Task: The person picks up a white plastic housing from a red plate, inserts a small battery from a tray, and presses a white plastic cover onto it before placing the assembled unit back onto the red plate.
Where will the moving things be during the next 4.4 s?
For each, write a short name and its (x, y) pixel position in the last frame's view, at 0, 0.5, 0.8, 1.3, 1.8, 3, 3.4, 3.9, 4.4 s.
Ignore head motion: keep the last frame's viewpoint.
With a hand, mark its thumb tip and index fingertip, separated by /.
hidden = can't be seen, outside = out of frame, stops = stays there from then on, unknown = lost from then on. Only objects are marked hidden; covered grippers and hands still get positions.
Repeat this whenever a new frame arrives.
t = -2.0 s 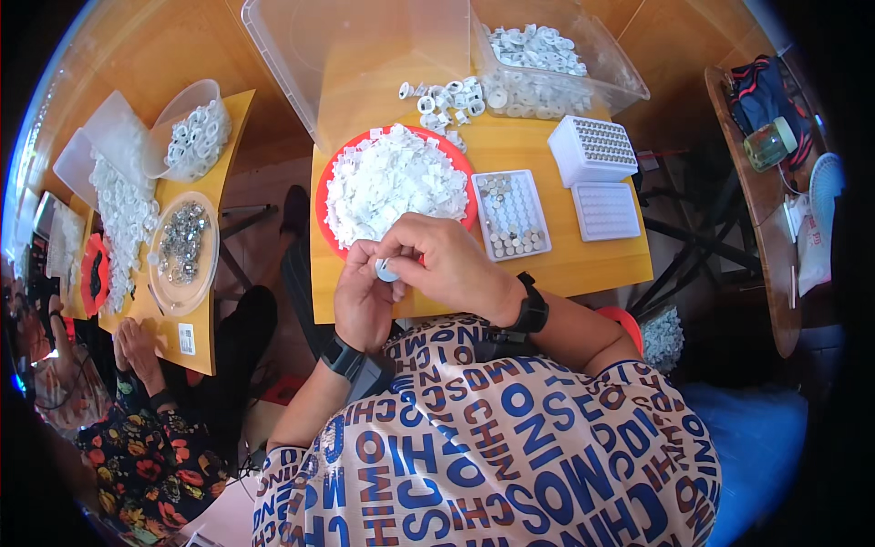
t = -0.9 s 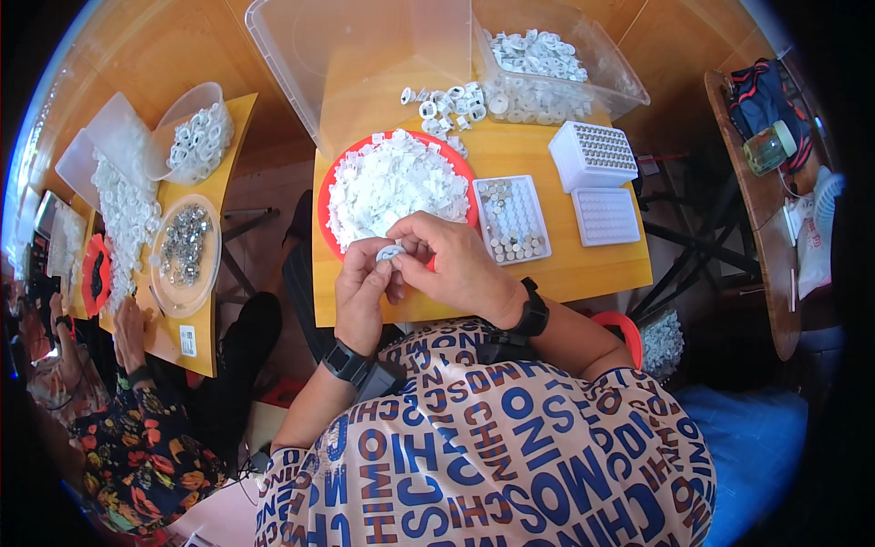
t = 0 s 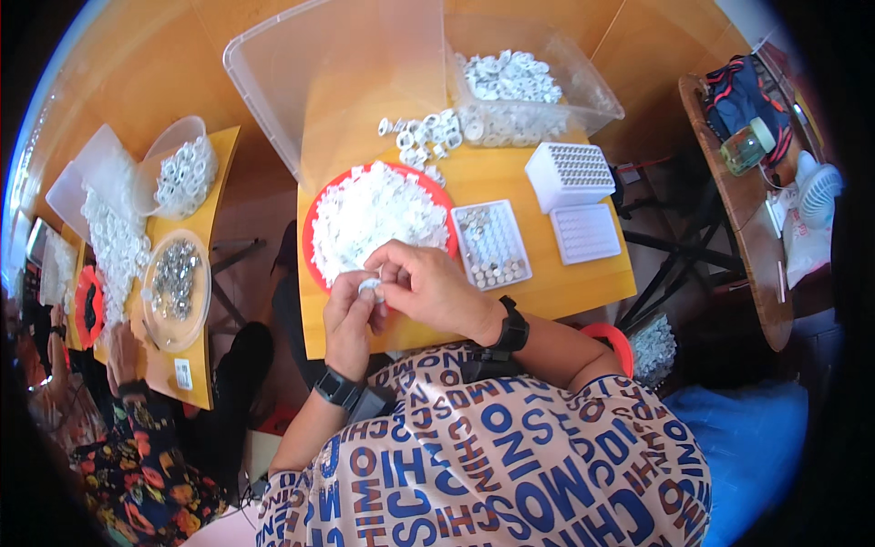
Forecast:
white round plastic housing: hidden hidden hidden hidden (419, 217) (381, 297) (367, 294) (370, 297) (370, 301)
left hand: (366, 290)/(374, 278) (360, 290)/(371, 281) (365, 294)/(376, 285) (365, 297)/(377, 288) (375, 294)/(386, 285) (364, 295)/(380, 288) (351, 296)/(366, 285) stops
right hand: (382, 287)/(376, 273) (510, 96)/(507, 85) (452, 147)/(448, 141) (447, 180)/(434, 170) (429, 223)/(406, 211) (389, 294)/(376, 267) (456, 233)/(454, 226) (479, 235)/(479, 231) (481, 233)/(478, 231)

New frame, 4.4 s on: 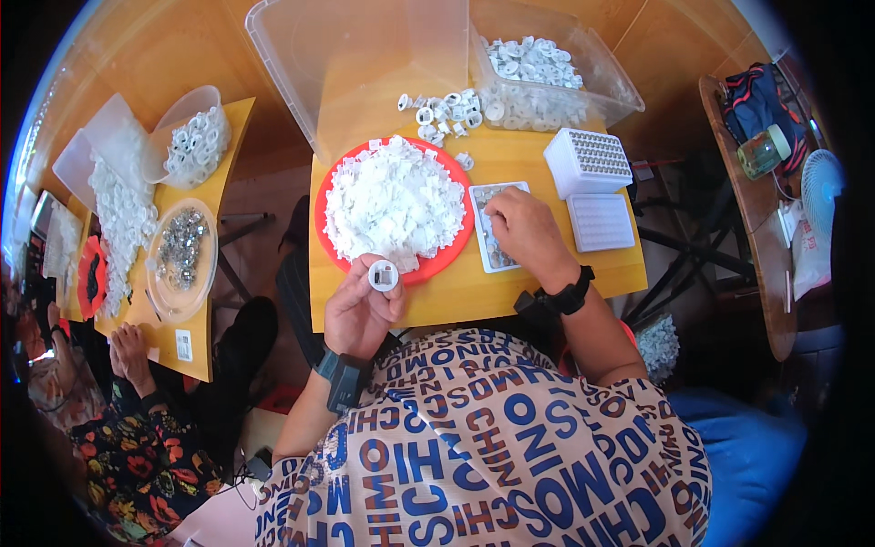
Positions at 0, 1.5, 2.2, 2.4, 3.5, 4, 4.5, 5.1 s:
white round plastic housing: (383, 275) (385, 274) (386, 274) (385, 275) (382, 272) (392, 270) (393, 270) (402, 286)
left hand: (362, 273)/(381, 267) (369, 271)/(379, 265) (371, 275)/(380, 266) (368, 272)/(378, 266) (365, 268)/(378, 265) (372, 261)/(386, 259) (380, 265)/(385, 263) (388, 275)/(396, 276)
right hand: (497, 214)/(494, 212) (499, 201)/(500, 198) (491, 216)/(494, 219) (496, 221)/(494, 222) (500, 222)/(495, 222) (410, 263)/(413, 261) (410, 279)/(405, 270) (413, 281)/(413, 273)

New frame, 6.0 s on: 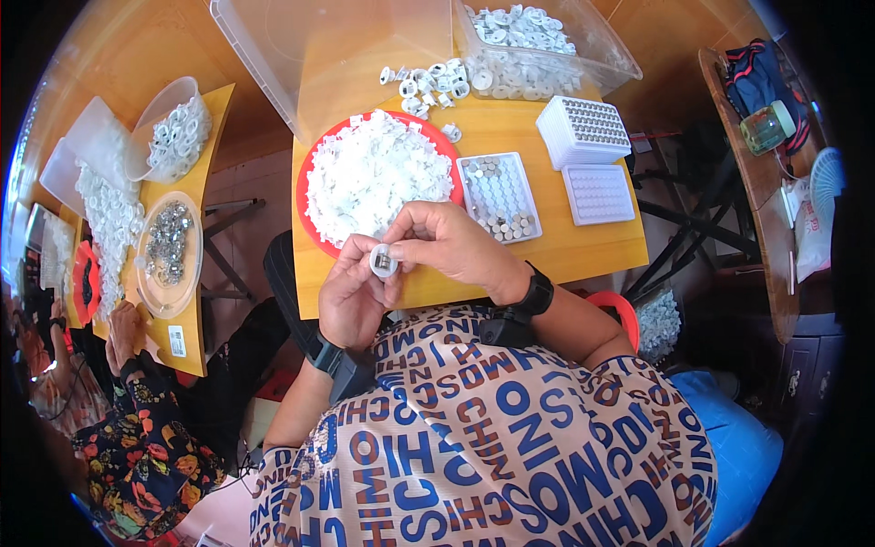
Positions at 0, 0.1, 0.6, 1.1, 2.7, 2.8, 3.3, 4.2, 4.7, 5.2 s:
white round plastic housing: (383, 260) (382, 259) (382, 261) (384, 249) (345, 254) (349, 255) (347, 257) (352, 256) (371, 275) (357, 263)
small white plastic cover: hidden hidden hidden hidden hidden hidden hidden (388, 183) (377, 239) (369, 237)
left hand: (364, 256)/(377, 254) (362, 252)/(376, 249) (365, 251)/(374, 252) (371, 238)/(388, 229) (329, 258)/(337, 243) (332, 256)/(340, 239) (330, 257)/(341, 240) (332, 252)/(345, 246) (346, 266)/(365, 264) (337, 256)/(353, 253)
right hand: (390, 257)/(390, 248) (389, 258)/(388, 248) (383, 259)/(386, 250) (378, 234)/(387, 237) (506, 180)/(507, 175) (508, 179)/(510, 173) (457, 147)/(460, 141) (392, 191)/(392, 189) (383, 244)/(378, 236) (378, 239)/(374, 231)

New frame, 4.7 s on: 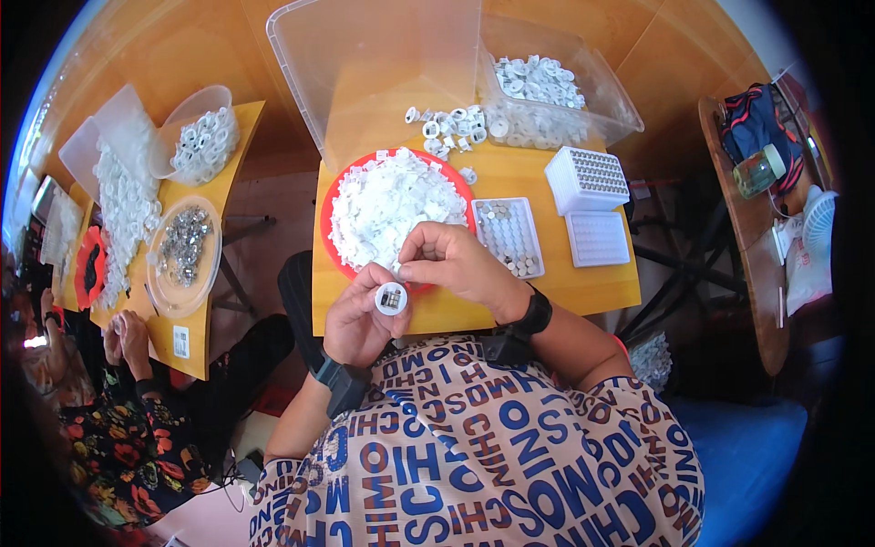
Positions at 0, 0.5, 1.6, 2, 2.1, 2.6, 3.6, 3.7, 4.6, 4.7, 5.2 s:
white round plastic housing: (391, 298) (378, 286) (383, 286) (388, 285) (392, 282) (389, 272) (384, 273) (384, 274) (388, 278) (393, 280) (405, 280)
small white plastic cover: (398, 267) (390, 264) (383, 283) (389, 282) (392, 280) (389, 269) hidden hidden hidden hidden hidden
left hand: (369, 288)/(386, 288) (360, 278)/(374, 277) (366, 277)/(378, 273) (370, 277)/(378, 272) (373, 271)/(384, 269) (379, 274)/(391, 268) (376, 277)/(381, 267) (376, 277)/(381, 267) (375, 277)/(384, 277) (381, 278)/(389, 279) (390, 284)/(392, 273)
right hand: (404, 271)/(399, 263) (399, 267)/(394, 259) (398, 282)/(396, 280) (394, 286)/(395, 276) (393, 286)/(395, 273) (399, 281)/(403, 267) (397, 278)/(397, 271) (398, 279)/(398, 272) (390, 286)/(398, 274) (391, 282)/(404, 274) (410, 272)/(416, 267)

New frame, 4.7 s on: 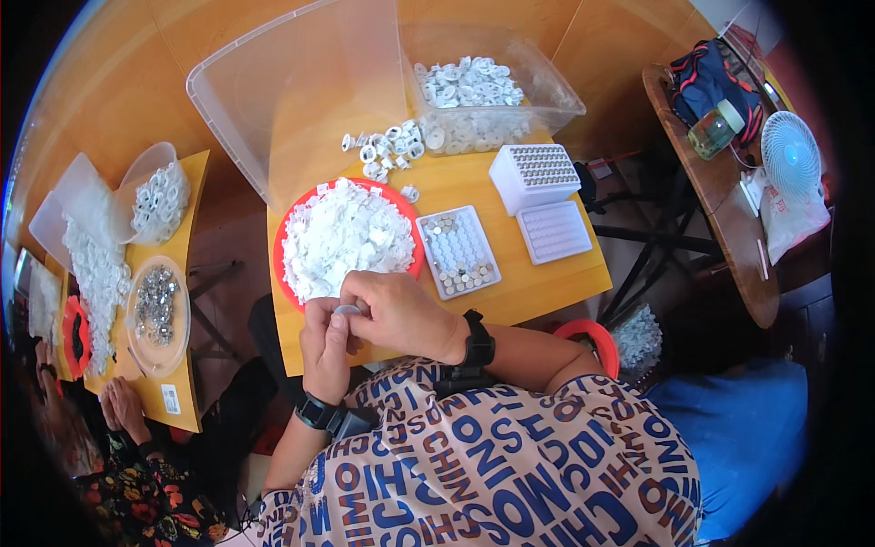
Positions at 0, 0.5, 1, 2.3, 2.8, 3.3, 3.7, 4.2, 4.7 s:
white round plastic housing: (410, 194) (410, 194) (410, 194) (364, 292) (347, 304) stops
left hand: (336, 312)/(345, 310) (345, 317)/(347, 304) (342, 314)/(341, 297) (358, 315)/(347, 281) (345, 320)/(339, 283) (335, 319)/(340, 296) (346, 316)/(351, 301) (351, 324)/(351, 309) (341, 316)/(343, 308)
right hand: (345, 315)/(356, 305) (362, 301)/(367, 296) (473, 104)/(466, 98) (375, 277)/(351, 277) (358, 293)/(330, 286) (353, 302)/(328, 289) (352, 301)/(334, 293) (351, 307)/(342, 294) (347, 306)/(341, 290)

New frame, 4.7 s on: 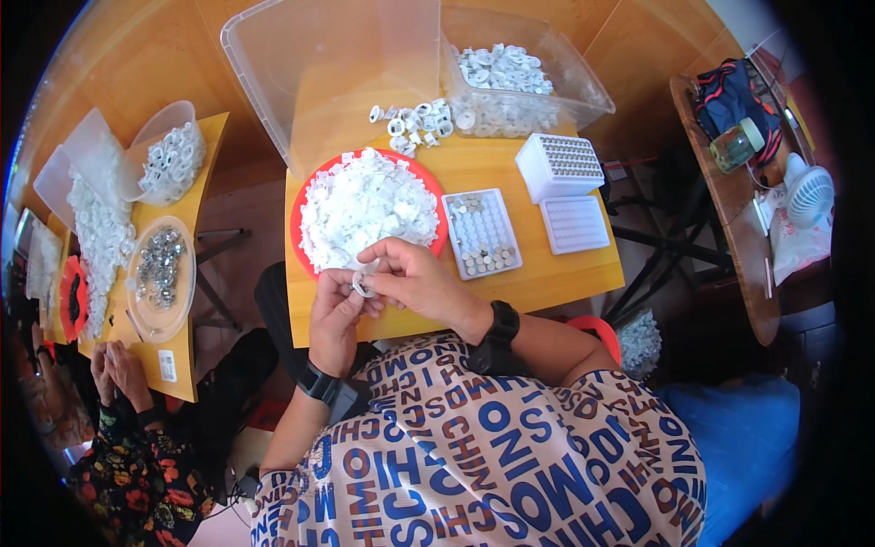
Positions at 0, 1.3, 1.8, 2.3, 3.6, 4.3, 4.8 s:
white round plastic housing: (364, 283) (354, 290) (340, 294) (350, 289) (351, 295) stops
small silver button battery: hidden (374, 265) (363, 283) (368, 274) hidden hidden hidden
left hand: (359, 290)/(361, 281) (337, 297)/(351, 286) (313, 298)/(333, 286) (330, 297)/(344, 285) (336, 295)/(348, 290) stops
right hand: (366, 280)/(360, 263) (381, 265)/(372, 261) (372, 289)/(358, 279) (378, 272)/(372, 266) (479, 197)/(485, 197) (478, 206)/(480, 202) (481, 210)/(477, 206)

